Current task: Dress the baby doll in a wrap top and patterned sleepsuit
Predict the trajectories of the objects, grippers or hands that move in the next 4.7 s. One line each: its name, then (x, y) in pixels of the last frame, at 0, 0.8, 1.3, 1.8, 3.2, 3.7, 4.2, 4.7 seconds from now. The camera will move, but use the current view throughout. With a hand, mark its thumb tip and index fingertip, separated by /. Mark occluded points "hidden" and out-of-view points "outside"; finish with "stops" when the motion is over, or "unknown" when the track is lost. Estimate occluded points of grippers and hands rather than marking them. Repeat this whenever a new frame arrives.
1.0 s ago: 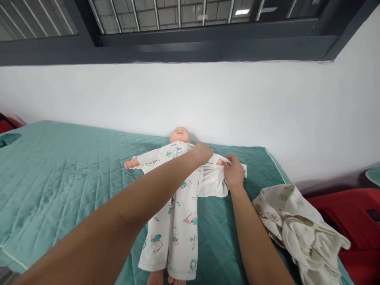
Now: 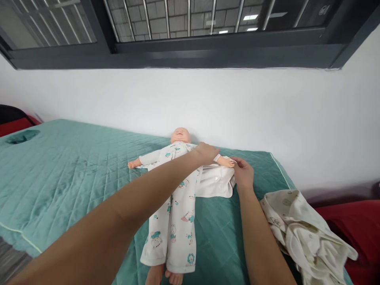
baby doll: (176, 155) (185, 163) stops
white pants with teal print: (175, 212) (153, 189) (155, 181) (154, 182) (160, 211) (157, 223) (158, 210) (158, 218)
left hand: (215, 161)/(215, 154) (168, 155)/(168, 149) (182, 147)/(181, 142) (180, 149)/(179, 150) (160, 188)/(164, 183) (159, 188)/(165, 181) (164, 179)/(168, 174) (153, 203)/(160, 198)
right hand: (231, 161)/(230, 159) (202, 160)/(203, 157) (200, 159)/(201, 154) (195, 163)/(201, 152) (194, 173)/(194, 176) (192, 190)/(197, 191) (188, 195)/(196, 190) (190, 191)/(199, 195)

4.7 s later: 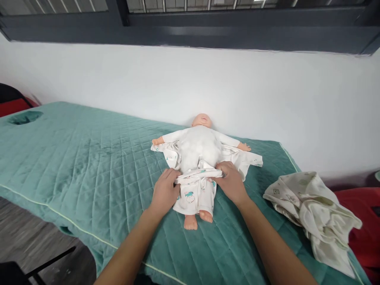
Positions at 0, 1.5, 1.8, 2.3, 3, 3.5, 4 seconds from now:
white pants with teal print: (196, 190) (194, 216) (197, 217) (201, 265) hidden hidden (82, 169)
left hand: (174, 183)/(181, 179) (179, 243)/(184, 211) (186, 229)/(185, 208) (180, 277)/(189, 238) unknown
right hand: (210, 172)/(218, 176) (203, 235)/(202, 217) (205, 231)/(206, 220) outside/(204, 239) unknown

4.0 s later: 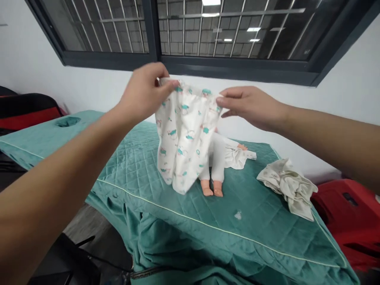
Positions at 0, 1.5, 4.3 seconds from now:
white pants with teal print: (185, 135) (167, 168) (173, 173)
white baby shirt: (236, 157) (236, 157) (209, 154)
left hand: (176, 84)/(166, 90) (187, 166)/(187, 169) (158, 175)/(165, 177)
right hand: (216, 101)/(213, 107) (226, 139)/(224, 141) (219, 146)/(222, 146)

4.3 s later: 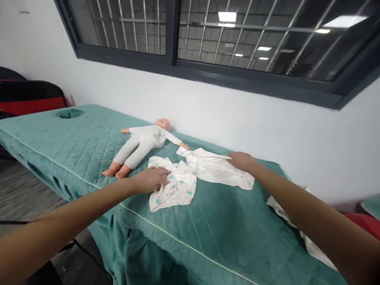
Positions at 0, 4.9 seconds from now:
cream wrap top: (294, 222) (296, 207)
right hand: (227, 160)/(230, 161) (293, 214)/(302, 202)

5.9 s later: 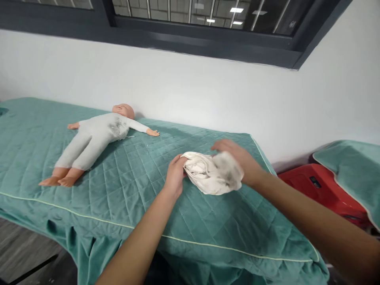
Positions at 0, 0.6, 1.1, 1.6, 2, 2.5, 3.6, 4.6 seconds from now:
cream wrap top: (208, 175) (205, 182) (191, 177) (194, 183) (201, 185) (192, 157) (190, 174) (185, 170)
cream patterned sleepsuit: (200, 169) (201, 168) (239, 170) (255, 179) (266, 184) stops
left hand: (190, 158)/(192, 158) (193, 146)/(195, 147) (164, 148)/(165, 150) (174, 161)/(172, 157) (196, 156)/(198, 153) (185, 126)/(196, 119) (165, 151)/(169, 145) (173, 154)/(169, 146)
right hand: (214, 157)/(211, 152) (213, 167)/(207, 155) (237, 171)/(232, 165) unknown

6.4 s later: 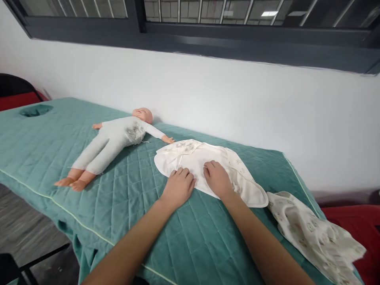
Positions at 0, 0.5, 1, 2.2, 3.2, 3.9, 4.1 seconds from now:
left hand: (195, 178)/(192, 180) (169, 162)/(168, 165) (162, 148)/(164, 146) (179, 162)/(180, 162) (164, 158)/(165, 155) (174, 163)/(171, 167) (174, 164)/(172, 168)
right hand: (206, 168)/(205, 168) (199, 176)/(203, 183) (188, 149)/(197, 143) (204, 150)/(207, 142) (196, 148)/(195, 147) (197, 158)/(190, 151) (224, 158)/(221, 151)

